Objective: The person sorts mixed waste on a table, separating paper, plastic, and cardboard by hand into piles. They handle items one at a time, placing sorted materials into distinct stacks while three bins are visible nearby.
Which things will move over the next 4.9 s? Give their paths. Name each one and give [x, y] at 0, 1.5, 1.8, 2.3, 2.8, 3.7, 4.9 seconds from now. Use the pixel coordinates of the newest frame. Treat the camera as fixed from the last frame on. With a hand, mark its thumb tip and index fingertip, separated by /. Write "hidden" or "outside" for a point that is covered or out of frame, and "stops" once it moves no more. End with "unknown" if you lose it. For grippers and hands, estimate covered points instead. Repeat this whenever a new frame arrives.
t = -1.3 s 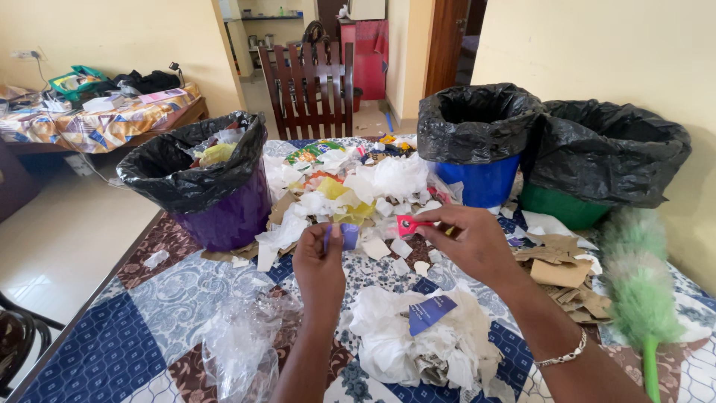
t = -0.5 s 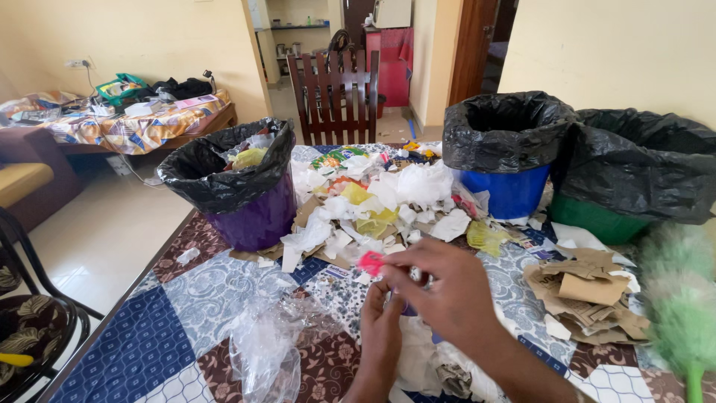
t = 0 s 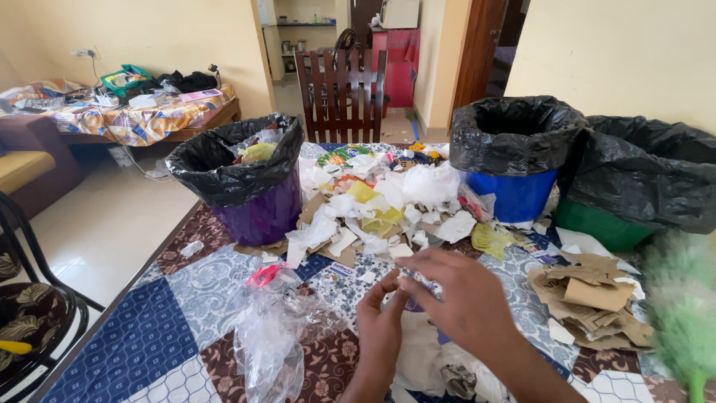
small purple card scrap: [411, 302] [493, 316] [490, 318] [485, 320] stops
small white paper scrap: [464, 264] [464, 264] [464, 264] [464, 264] [467, 269] [475, 260] [468, 327]
left hand: [405, 289]/[405, 279] [495, 374]/[458, 285] [483, 371]/[470, 318] [451, 303]/[442, 273] [418, 264]/[417, 251] [425, 281]/[427, 265] [444, 301]/[443, 289]
right hand: [406, 286]/[400, 260] [503, 327]/[498, 314] [492, 354]/[479, 335] [490, 275]/[475, 261] [480, 279]/[464, 259] [486, 259]/[480, 250] [505, 285]/[478, 272]

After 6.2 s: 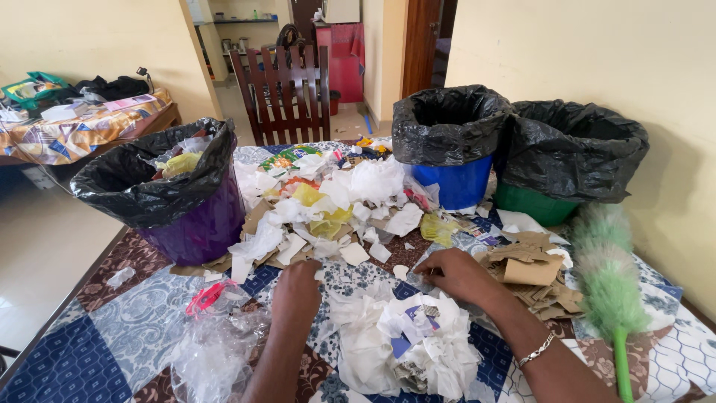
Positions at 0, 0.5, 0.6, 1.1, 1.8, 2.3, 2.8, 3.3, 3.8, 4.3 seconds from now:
rounded white paper scrap: [401, 272] [401, 272] [401, 272] [401, 272] [403, 275] [408, 272] [409, 272] [412, 272] [376, 261] hidden
tiny white paper scrap: [320, 274] [337, 275] [338, 272] [326, 263] hidden hidden [332, 280] [334, 264] [369, 265] [359, 272]
left hand: [316, 283]/[318, 267] [339, 276]/[336, 271] [339, 276]/[337, 269] [328, 270]/[329, 255] [345, 279]/[345, 278] [351, 274]/[351, 275] [336, 288]/[327, 275] [329, 263]/[328, 264] [372, 268]/[372, 261] [357, 275]/[353, 273]
right hand: [426, 281]/[417, 273] [424, 282]/[423, 278] [426, 280]/[423, 277] [424, 310]/[419, 307] [411, 282]/[399, 272] [417, 276]/[402, 265] [418, 274]/[405, 265] [414, 275]/[404, 264] [382, 266]/[377, 263] [390, 288]/[380, 279]

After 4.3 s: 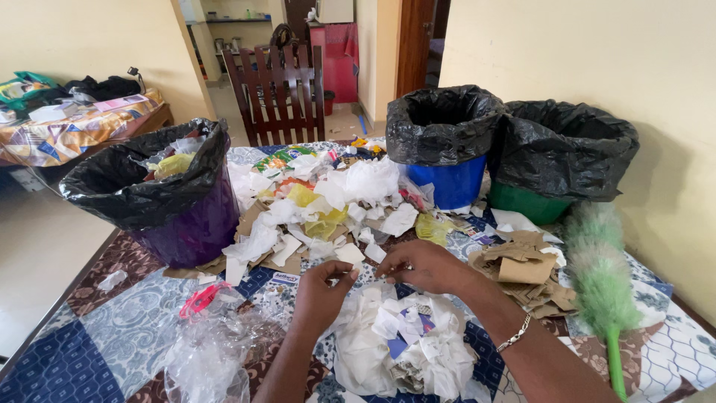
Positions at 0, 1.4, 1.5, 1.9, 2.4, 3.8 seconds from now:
crumpled white tissue scrap: [375, 253] [362, 260] [363, 267] [371, 267] [377, 263] hidden
left hand: [355, 271]/[351, 270] [359, 273]/[357, 268] [359, 275]/[359, 269] [361, 277]/[366, 265] [366, 285]/[369, 257] [327, 267]/[328, 257]
right hand: [388, 284]/[378, 276] [374, 268]/[361, 249] [367, 273]/[364, 262] [376, 268]/[375, 264] [385, 269]/[384, 260] [397, 266]/[357, 255]

